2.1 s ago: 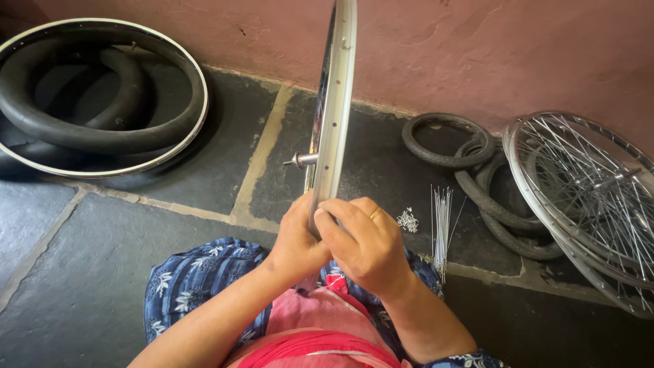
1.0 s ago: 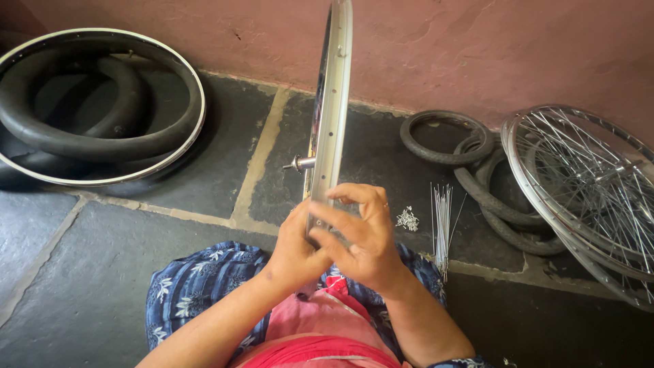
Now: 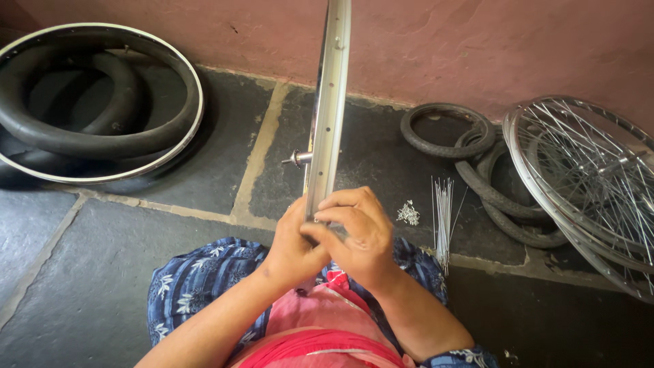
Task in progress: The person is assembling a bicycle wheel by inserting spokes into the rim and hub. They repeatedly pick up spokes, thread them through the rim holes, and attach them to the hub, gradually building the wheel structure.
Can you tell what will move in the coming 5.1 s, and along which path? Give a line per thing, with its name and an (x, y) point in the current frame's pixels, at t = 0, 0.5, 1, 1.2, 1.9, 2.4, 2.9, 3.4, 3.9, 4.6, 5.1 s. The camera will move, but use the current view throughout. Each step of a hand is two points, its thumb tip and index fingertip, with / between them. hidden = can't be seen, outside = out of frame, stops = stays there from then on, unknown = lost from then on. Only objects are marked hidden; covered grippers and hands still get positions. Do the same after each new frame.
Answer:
silver bicycle rim with hub and spokes: (326, 138) (317, 135) (289, 135) (291, 139) (301, 110) (307, 143) (311, 146) (311, 147) (308, 150) (292, 144) (294, 130)
left hand: (329, 235)/(328, 202) (321, 231)/(320, 198) (291, 237)/(295, 215) (289, 242)/(293, 219) (300, 180)/(291, 152) (313, 185)/(312, 163) (315, 199)/(307, 189) (315, 202)/(301, 201) (303, 216)/(298, 188) (291, 209)/(293, 187) (293, 192)/(296, 173)
right hand: (307, 228)/(319, 212) (301, 220)/(305, 210) (321, 165)/(326, 162) (304, 168)/(315, 173) (308, 174)/(303, 179) (323, 190)/(321, 194) (321, 165)/(315, 170) (317, 169)/(310, 171) (310, 175)/(296, 171) (386, 220)/(392, 215) (377, 207)/(387, 210)

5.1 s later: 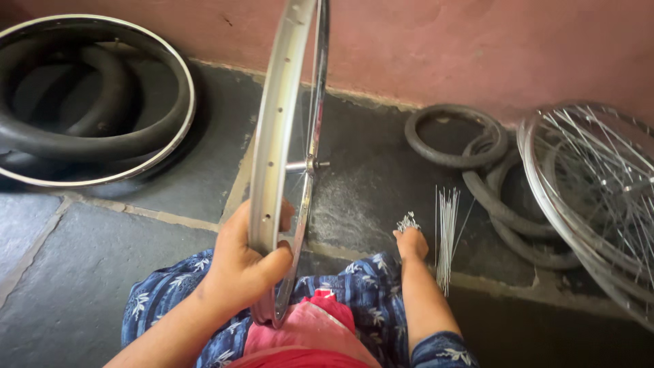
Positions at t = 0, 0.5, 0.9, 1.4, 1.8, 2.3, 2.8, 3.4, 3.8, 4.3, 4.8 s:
silver bicycle rim with hub and spokes: (285, 158) (293, 168) (292, 171) (288, 174) (283, 185) (276, 192) (280, 191) (288, 189) (288, 187) (289, 188) (294, 189)
small metal spoke nipple: hidden hidden hidden hidden (309, 247) (283, 268) (253, 292) (265, 286) (268, 280) (270, 283) (272, 286)
left hand: (280, 247)/(285, 220) (288, 251)/(292, 220) (289, 254)/(292, 226) (290, 254)/(290, 224) (288, 264)/(286, 237) (290, 277)/(284, 245) (291, 279)/(288, 244) (300, 282)/(298, 252) stops
right hand: (392, 229)/(403, 233) (394, 227)/(397, 217) (401, 225)/(403, 228) (398, 218)/(405, 212) (316, 258)/(318, 252) (266, 298)/(245, 287) (253, 301)/(267, 286) (263, 276)/(288, 260) (267, 280)/(290, 254) (271, 277)/(276, 262) (270, 287)/(295, 264)

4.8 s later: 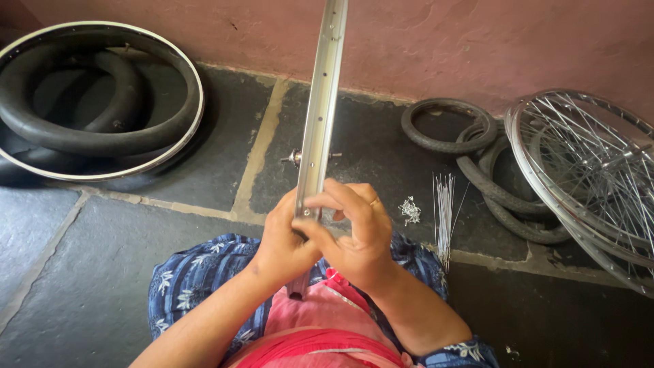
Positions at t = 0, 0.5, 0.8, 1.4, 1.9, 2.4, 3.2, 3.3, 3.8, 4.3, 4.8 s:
silver bicycle rim with hub and spokes: (317, 141) (311, 144) (309, 145) (293, 150) (302, 134) (307, 116) (312, 150) (313, 151) (313, 147) (320, 149) (327, 133)
small metal spoke nipple: (307, 213) (294, 212) (287, 212) (276, 212) hidden hidden hidden hidden hidden hidden hidden
left hand: (325, 226)/(324, 195) (322, 227)/(320, 200) (322, 229)/(319, 208) (293, 233)/(297, 205) (300, 176)/(304, 145) (307, 199)/(304, 171) (317, 214)/(311, 192) (320, 215)/(309, 197) (316, 212)/(304, 191) (319, 221)/(319, 198) (325, 204)/(325, 180)
right hand: (302, 220)/(330, 185) (303, 217)/(313, 193) (305, 221)/(313, 198) (312, 175)/(322, 180) (311, 179)/(317, 187) (313, 184)/(306, 188) (321, 165)/(309, 168) (321, 166)/(309, 171) (316, 173)/(303, 173) (356, 196)/(361, 194) (394, 211)/(404, 208)

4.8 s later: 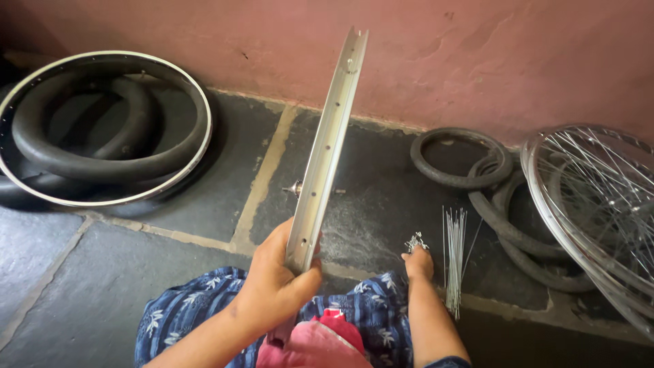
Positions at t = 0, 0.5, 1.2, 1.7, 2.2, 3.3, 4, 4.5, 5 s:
silver bicycle rim with hub and spokes: (319, 182) (326, 179) (317, 185) (313, 187) (311, 193) (330, 195) (326, 198) stops
small metal spoke nipple: hidden hidden hidden (381, 221) (295, 277) hidden (305, 298) (304, 301) (302, 305)
left hand: (314, 265)/(315, 236) (320, 262)/(322, 234) (314, 265)/(317, 236) (315, 265)/(313, 226) (319, 274)/(314, 244) (326, 290)/(328, 263) (326, 294)/(325, 257) (326, 293)/(320, 252) (326, 295)/(323, 261)
right hand: (401, 250)/(412, 246) (419, 242)/(419, 246) (422, 252)/(419, 248) (386, 228)/(381, 220) (298, 276)/(308, 266) (300, 292)/(324, 268) (302, 295)/(324, 274) (305, 295)/(318, 281) (298, 296)/(315, 286)

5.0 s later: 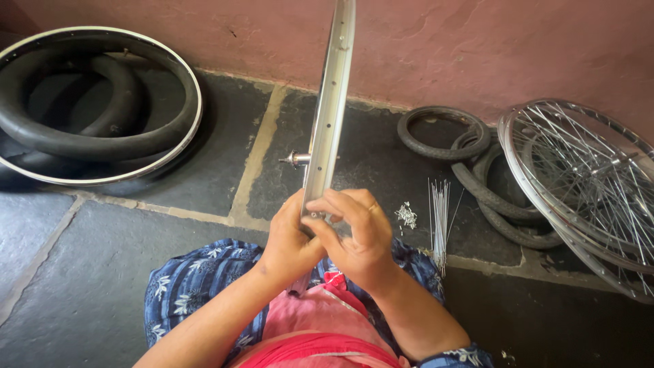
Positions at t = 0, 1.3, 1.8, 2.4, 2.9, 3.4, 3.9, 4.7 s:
silver bicycle rim with hub and spokes: (324, 141) (303, 125) (299, 120) (295, 154) (291, 153) (295, 156) (300, 158) (306, 153)
left hand: (329, 224)/(325, 194) (300, 166)/(284, 129) (304, 192)/(298, 175) (305, 205)/(294, 188) (301, 209)/(292, 198) (304, 218)/(292, 201) (311, 218)/(295, 204) (308, 228)/(308, 209)
right hand: (308, 213)/(326, 193) (311, 179)/(315, 190) (314, 194)/(311, 205) (308, 168)/(294, 167) (300, 178)/(285, 174) (307, 179)/(296, 181) (308, 182)/(298, 185) (370, 214)/(376, 207)

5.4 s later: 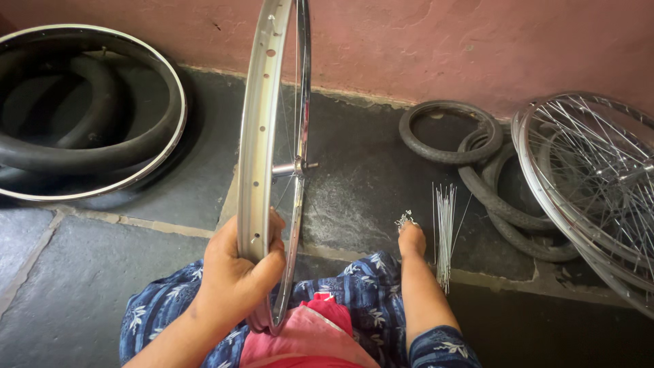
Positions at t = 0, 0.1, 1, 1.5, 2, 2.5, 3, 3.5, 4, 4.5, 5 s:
silver bicycle rim with hub and spokes: (274, 160) (274, 158) (271, 160) (279, 187) (284, 193) (285, 197) (288, 194) (283, 196) (276, 200) (277, 197) (269, 207)
small metal spoke nipple: hidden hidden hidden (286, 280) (278, 287) (271, 294) (263, 301) (259, 303) (256, 306) (251, 305) (247, 305)
left hand: (275, 249)/(275, 236) (275, 246)/(275, 233) (282, 242)/(281, 226) (291, 266)/(285, 242) (295, 275)/(291, 255) (293, 278)/(289, 251) (295, 285)/(295, 264) (292, 285)/(290, 263) (290, 287)/(289, 268) (288, 284)/(286, 266) (270, 305)/(270, 285)
right hand: (398, 226)/(402, 223) (399, 226)/(403, 224) (402, 216)/(401, 214) (295, 280)/(301, 266) (273, 296)/(265, 298) (272, 299)/(255, 296) (259, 305)/(278, 272) (272, 301)/(280, 264) (259, 304)/(278, 276) (259, 305)/(262, 294) (321, 211)/(325, 202)

